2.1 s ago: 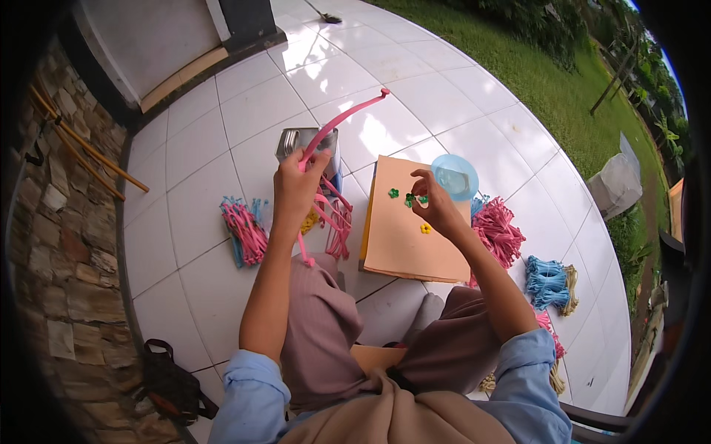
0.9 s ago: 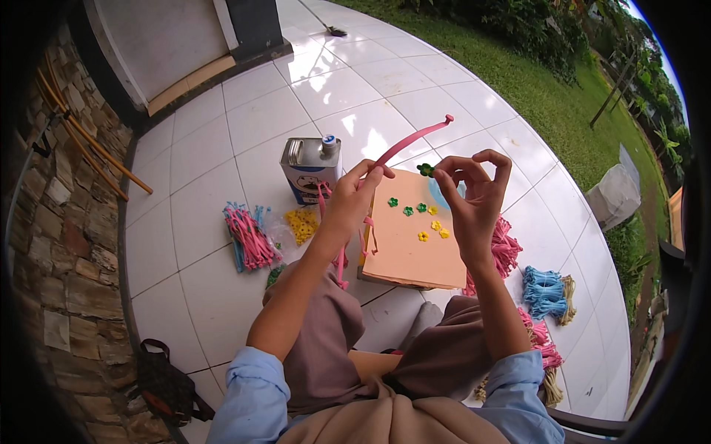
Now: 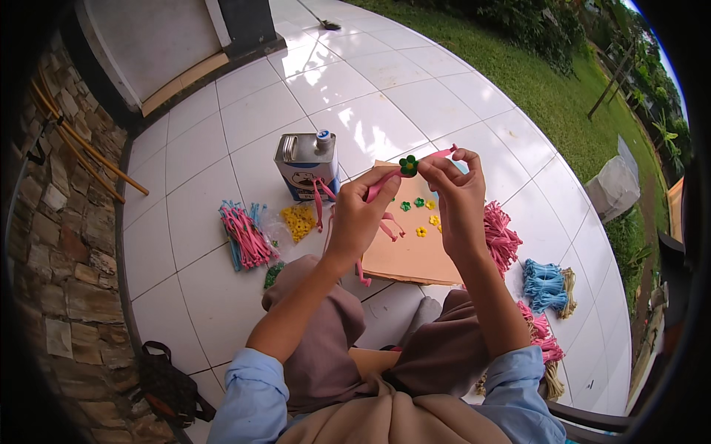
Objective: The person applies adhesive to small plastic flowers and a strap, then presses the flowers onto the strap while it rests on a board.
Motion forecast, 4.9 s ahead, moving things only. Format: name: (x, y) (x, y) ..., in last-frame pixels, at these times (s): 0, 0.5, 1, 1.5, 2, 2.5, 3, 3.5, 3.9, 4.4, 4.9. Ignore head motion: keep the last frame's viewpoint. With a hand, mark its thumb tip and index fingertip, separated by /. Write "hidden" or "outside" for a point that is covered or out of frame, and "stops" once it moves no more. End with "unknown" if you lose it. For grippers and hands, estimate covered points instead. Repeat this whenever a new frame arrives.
pink sandal strap: (373, 191) (373, 190) (375, 188) (379, 194) (381, 199) (381, 201) (378, 198) (371, 199) (384, 177) (362, 125) (349, 203)
green plastic flower: (409, 165) (410, 166) (419, 168) (415, 170) (414, 172) (414, 174) (411, 175) (404, 184) (421, 174) (310, 80) (330, 232)
left hand: (396, 180)/(403, 173) (402, 171)/(405, 172) (402, 173)/(403, 177) (399, 178)/(408, 174) (403, 180)/(408, 174) (407, 182)/(410, 177) (404, 182)/(405, 186) (394, 179)/(397, 189) (371, 189)/(383, 159) (338, 106)/(349, 96) (355, 207)/(354, 189)
right hand: (424, 164)/(449, 155) (423, 169)/(446, 162) (427, 167)/(454, 155) (427, 167)/(460, 152) (425, 170)/(458, 153) (422, 171)/(456, 158) (411, 178)/(437, 146) (406, 177)/(426, 153) (423, 154)/(435, 138) (380, 177)/(395, 144) (381, 202)/(383, 155)

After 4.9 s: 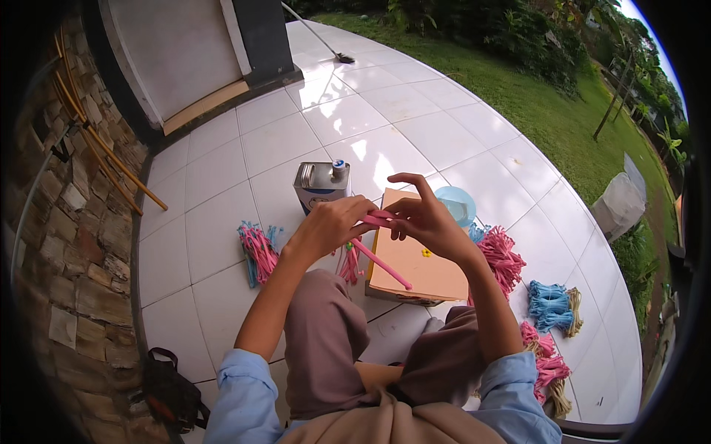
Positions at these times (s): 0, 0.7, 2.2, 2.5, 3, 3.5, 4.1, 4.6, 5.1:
pink sandal strap: (367, 220) (351, 205) (381, 219) (384, 227) (386, 234) (387, 236) (382, 231) stops
yellow plastic flower: (425, 252) (425, 252) (434, 197) (425, 196) (441, 194) (415, 225) (413, 209) stops
left hand: (372, 225)/(371, 208) (361, 203)/(355, 199) (395, 216)/(383, 217) (405, 219)/(384, 228) (405, 233)/(382, 235) (405, 237)/(384, 238) (403, 228)/(382, 236) stops
right hand: (394, 218)/(396, 179) (439, 207)/(443, 174) (440, 201)/(446, 183) (435, 200)/(443, 190) (452, 199)/(452, 188) (424, 229)/(441, 204) (419, 214)/(421, 200) (417, 217)/(425, 201) (419, 213)/(438, 190)

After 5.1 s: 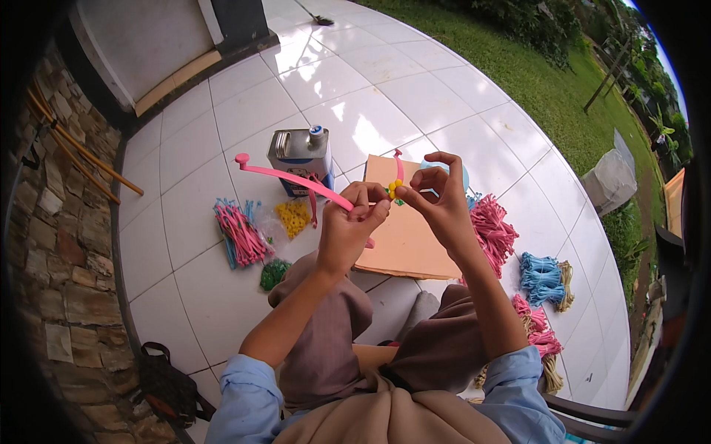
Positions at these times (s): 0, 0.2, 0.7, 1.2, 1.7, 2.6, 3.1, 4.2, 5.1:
pink sandal strap: (355, 209) (359, 207) (356, 207) (278, 186) (223, 196) (236, 228) (236, 228) hidden hidden
pink sandal strap: hidden hidden hidden hidden hidden (329, 215) (322, 207) (348, 178) (376, 227)
yellow plastic flower: (396, 190) (397, 189) (361, 178) (321, 168) (243, 194) hidden hidden hidden hidden
left hand: (386, 203)/(357, 218) (386, 201)/(356, 215) (389, 201)/(359, 217) (315, 176)/(280, 193) (207, 202)/(188, 189) (301, 214)/(298, 204) (310, 202)/(313, 195) (348, 178)/(333, 178) (382, 221)/(391, 244)
right hand: (404, 188)/(426, 160) (407, 178)/(435, 150) (392, 183)/(429, 144) (328, 166)/(328, 115) (273, 184)/(282, 173) (333, 222)/(336, 215) (319, 200)/(323, 194) (455, 227)/(468, 170) (460, 184)/(484, 153)

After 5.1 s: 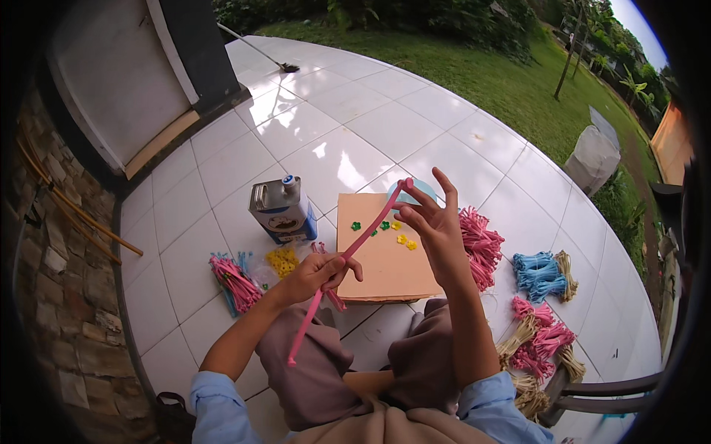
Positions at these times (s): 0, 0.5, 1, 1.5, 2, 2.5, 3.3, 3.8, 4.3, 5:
pink sandal strap: (340, 260) (338, 262) (319, 238) (308, 230) (316, 235) (319, 236) (329, 238) (337, 236) (333, 238) (329, 237)
green plastic flower: (373, 232) (373, 232) (373, 232) (373, 231) (348, 227) (344, 229) (358, 203) (353, 211) (345, 214) (345, 213)
left hand: (341, 254)/(358, 273) (354, 274)/(355, 264) (322, 232)/(318, 251) (309, 221)/(310, 237) (334, 227)/(330, 232) (340, 229)/(325, 234) (324, 214)/(339, 224) (342, 224)/(353, 232) (345, 222)/(353, 226) (343, 224)/(346, 226)
right hand: (404, 207)/(430, 173) (419, 199)/(446, 171) (404, 196)/(407, 164) (381, 233)/(372, 217) (357, 234)/(352, 199) (352, 229)/(358, 191) (368, 200)/(382, 171) (362, 208)/(372, 176) (354, 212)/(371, 189) (362, 202)/(385, 178)

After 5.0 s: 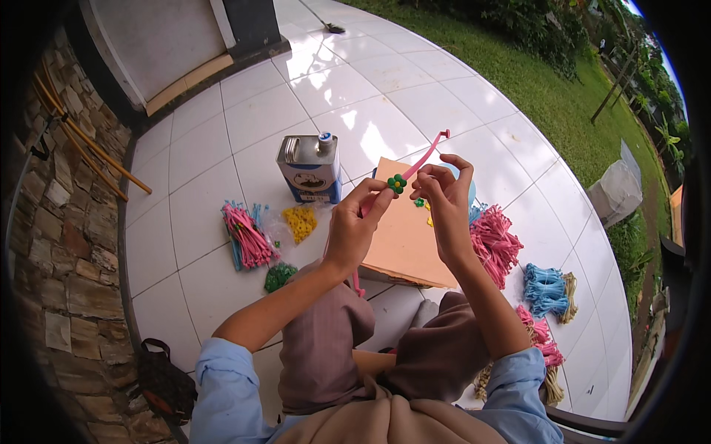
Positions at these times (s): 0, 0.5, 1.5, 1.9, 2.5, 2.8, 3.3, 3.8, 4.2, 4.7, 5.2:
pink sandal strap: (369, 205) (361, 201) (326, 171) (344, 211) (336, 204) (343, 206) (351, 207) (364, 209) (363, 210) (373, 219) (377, 232)
green plastic flower: (397, 183) (386, 183) (294, 144) hidden hidden hidden hidden hidden hidden hidden hidden
yellow plastic flower: (439, 231) (439, 231) (439, 231) (439, 231) (439, 231) (439, 231) (436, 230) (396, 223) (390, 220) (413, 207) (422, 195)
left hand: (389, 195)/(390, 197) (380, 191)/(383, 196) (302, 150)/(305, 151) (350, 218)/(363, 185) (340, 184)/(344, 190) (363, 205)/(344, 197) (369, 204)/(349, 199) (392, 215)/(363, 209) (390, 213)/(365, 206) (390, 216)/(378, 211) (396, 232)/(375, 220)
right hand: (416, 175)/(441, 156) (389, 180)/(431, 143) (346, 224)/(355, 189) (383, 224)/(381, 191) (441, 199)/(450, 168) (443, 198)/(451, 176) (434, 234)/(436, 218) (397, 228)/(408, 196) (400, 229)/(403, 213) (421, 203)/(440, 181) (429, 193)/(447, 174)

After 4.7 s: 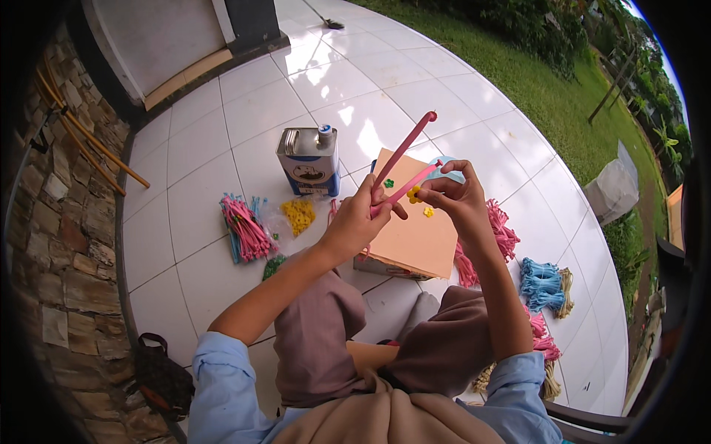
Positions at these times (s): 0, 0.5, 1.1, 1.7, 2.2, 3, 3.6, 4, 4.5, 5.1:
pink sandal strap: (374, 208) (379, 220) (359, 195) (378, 198) (381, 201) (388, 204) (386, 201) (390, 193) (351, 190) (375, 205)
yellow plastic flower: (414, 194) (424, 184) (421, 192) (468, 166) (463, 170) (406, 187) (399, 185) (407, 181) (420, 219) (418, 224)
left hand: (391, 204)/(380, 200) (397, 220)/(377, 208) (359, 170)/(377, 174) (381, 191)/(385, 215) (388, 190)/(391, 213) (394, 195)/(396, 213) (398, 194)/(401, 210) (390, 188)/(399, 201) (355, 176)/(362, 179) (377, 205)/(376, 194)
right hand: (422, 191)/(440, 171) (429, 183)/(447, 165) (428, 190)/(444, 168) (472, 167)/(498, 148) (468, 172)/(495, 156) (412, 186)/(432, 173) (408, 185)/(431, 175) (413, 180)/(432, 171) (419, 216)/(426, 205) (423, 171)/(416, 159)

